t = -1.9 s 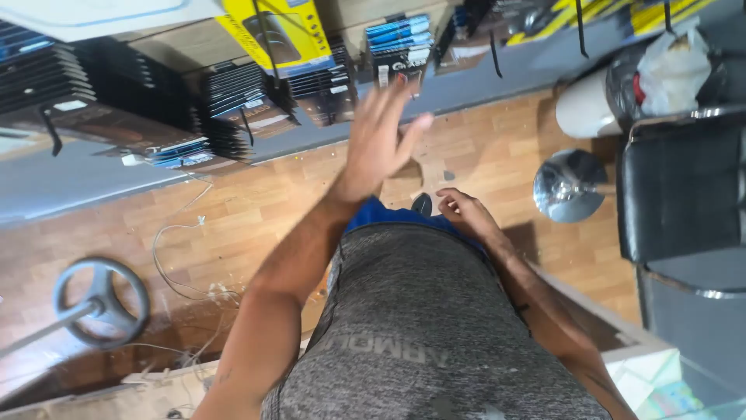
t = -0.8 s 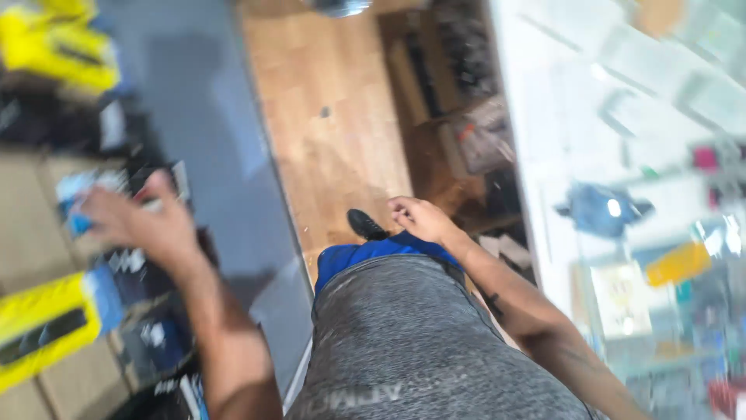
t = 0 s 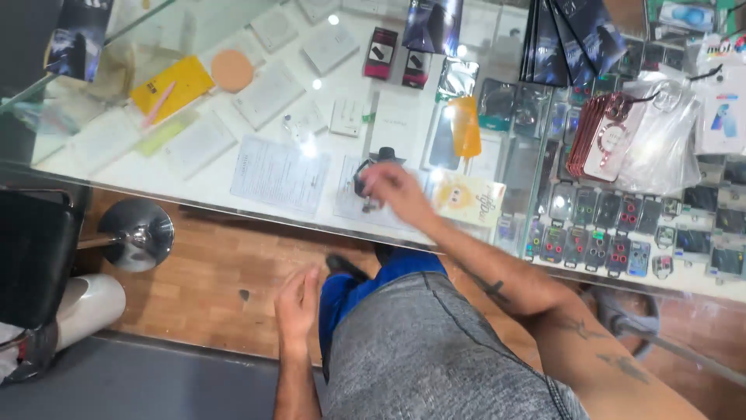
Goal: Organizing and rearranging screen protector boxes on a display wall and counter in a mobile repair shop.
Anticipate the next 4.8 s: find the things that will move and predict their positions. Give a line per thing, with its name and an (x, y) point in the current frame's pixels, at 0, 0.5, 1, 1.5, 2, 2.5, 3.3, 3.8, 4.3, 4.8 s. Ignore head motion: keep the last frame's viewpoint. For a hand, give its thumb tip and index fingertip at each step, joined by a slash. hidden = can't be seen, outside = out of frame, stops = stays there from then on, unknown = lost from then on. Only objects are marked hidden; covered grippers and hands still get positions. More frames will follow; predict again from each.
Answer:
small bunch of dark screen protector packs on a hook: (434, 26) (422, 10) outside outside (153, 323) outside outside outside outside outside
left hand: (316, 271)/(319, 267) (257, 249)/(268, 246) (275, 332)/(275, 330) (287, 326)/(286, 319) (243, 374)/(217, 364) outside outside outside outside outside
right hand: (370, 177)/(364, 172) outside outside outside (241, 198)/(222, 205) outside outside outside outside outside

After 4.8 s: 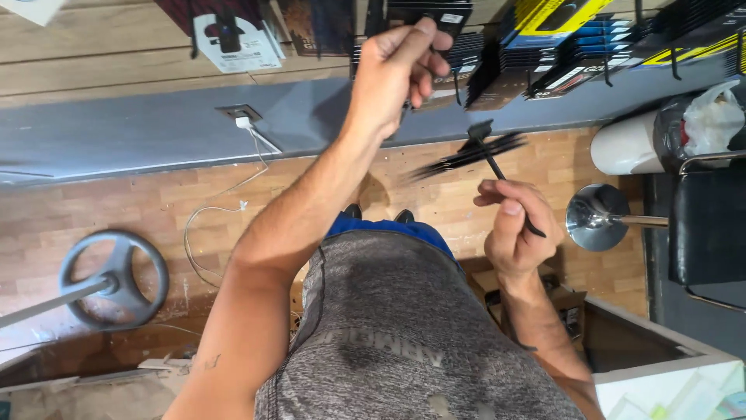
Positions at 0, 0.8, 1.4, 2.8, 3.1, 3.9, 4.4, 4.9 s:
small bunch of dark screen protector packs on a hook: (470, 155) (535, 153) (544, 157) (507, 147) (517, 142) (511, 140) (505, 143) (504, 141)
thick stack of black screen protector packs on a hook: (425, 29) (455, 47) (504, 42) (490, 28) stops
bunch of brown and blue GLASS packs on a hook: (317, 26) (317, 26) (317, 26) (347, 27) (359, 20) (396, 11) (409, 12) (412, 21)
left hand: (428, 31)/(448, 44) (454, 11)/(455, 45) (508, 11)/(507, 47) outside/(353, 27) outside/(356, 14) outside/(390, 17) outside/(400, 21) outside/(404, 28)
right hand: (512, 202)/(498, 184) (584, 192)/(565, 174) (599, 192)/(581, 175) (567, 173)/(546, 161) (567, 174)/(547, 161) (560, 174)/(541, 159) (555, 174)/(536, 162) (552, 171)/(534, 158)

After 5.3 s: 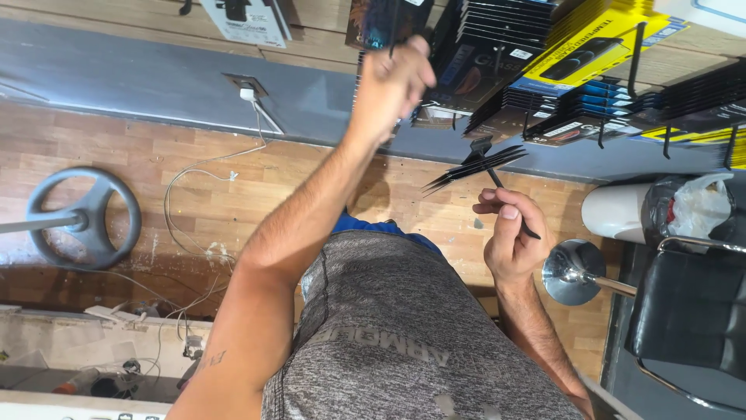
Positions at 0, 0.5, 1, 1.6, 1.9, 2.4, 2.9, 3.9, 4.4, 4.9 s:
small bunch of dark screen protector packs on a hook: (478, 167) (491, 173) (495, 177) (495, 182) (491, 179) (495, 181) (491, 187) (481, 193) (401, 166) (283, 40)
thick stack of black screen protector packs on a hook: (484, 56) (504, 56) (517, 60) (480, 75) stops
bunch of brown and blue GLASS packs on a hook: (387, 23) (387, 23) (387, 23) (387, 23) (401, 32) (393, 36) (426, 35) (407, 52) hidden hidden
left hand: (420, 55)/(431, 82) (512, 48)/(505, 89) (530, 52)/(523, 92) (431, 51)/(440, 84) (402, 28)/(415, 32) outside/(376, 45) (405, 10)/(411, 15) (396, 36)/(407, 59) (322, 114)/(329, 137) (228, 119)/(236, 143)
right hand: (510, 210)/(500, 194) (522, 218)/(512, 201) (528, 220)/(517, 204) (530, 224)/(519, 208) (527, 223)/(515, 206) (525, 227)/(515, 211) (525, 229)/(515, 212) (510, 241)/(497, 227) (419, 216)/(411, 195) (292, 34)/(289, 28)

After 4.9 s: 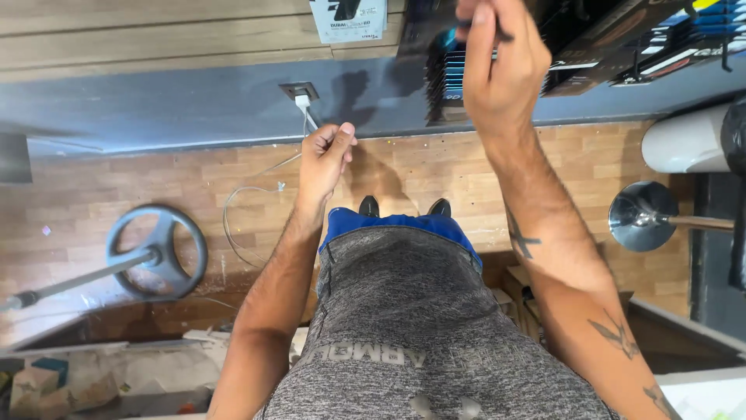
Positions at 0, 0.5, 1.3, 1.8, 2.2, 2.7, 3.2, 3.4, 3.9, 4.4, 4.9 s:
small bunch of dark screen protector packs on a hook: (434, 26) (431, 14) outside stops
left hand: (348, 124)/(353, 147) (331, 126)/(336, 146) (364, 155)/(364, 170) (486, 205)/(478, 211) (518, 265)/(509, 268) (560, 284)/(551, 279) (605, 315)/(599, 309) (611, 379)/(605, 368) outside outside outside
right hand: (489, 11)/(470, 7) outside (455, 82)/(484, 49) (498, 275)/(495, 256) (586, 351)/(584, 335) outside outside outside outside outside outside

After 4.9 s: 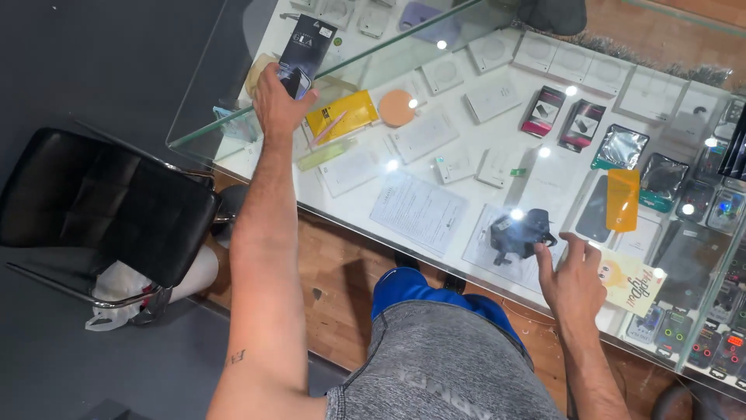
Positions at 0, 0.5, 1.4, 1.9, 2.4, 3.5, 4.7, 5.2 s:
single dark blue GLASS screen protector pack: (303, 55) (299, 65) (397, 157) (383, 336) outside outside outside outside
left hand: (318, 91)/(277, 66) (310, 106)/(285, 88) (409, 216)/(364, 207) (442, 385)/(389, 412) outside outside outside outside
right hand: (540, 246)/(563, 238) (485, 232)/(504, 215) (526, 257)/(515, 244) (415, 350)/(403, 350) outside outside outside outside

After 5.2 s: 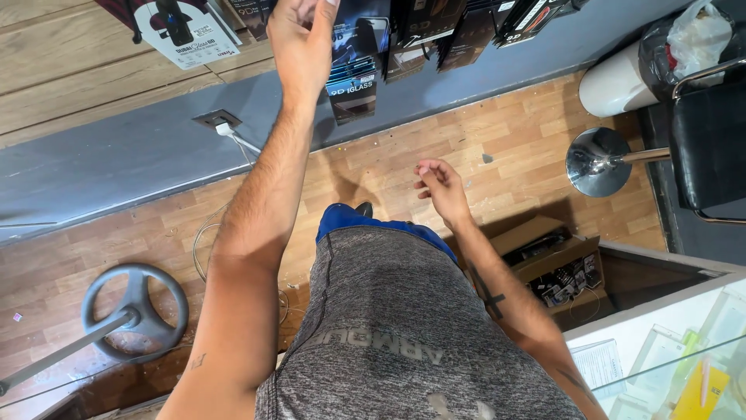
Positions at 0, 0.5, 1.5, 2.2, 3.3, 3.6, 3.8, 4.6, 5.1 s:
single dark blue GLASS screen protector pack: (359, 23) (338, 15) (285, 9) (287, 8) hidden hidden hidden hidden hidden
left hand: outside/(333, 6) outside/(304, 19) outside/(305, 11) (306, 25)/(304, 27) (446, 275)/(452, 263) (410, 212)/(407, 208) (412, 194)/(410, 191) (445, 226)/(442, 218) (500, 256)/(501, 248)
right hand: (423, 170)/(419, 164) (426, 193)/(423, 188) (422, 206)/(419, 201) (423, 208)/(420, 203) (539, 406)/(538, 389) outside outside outside outside

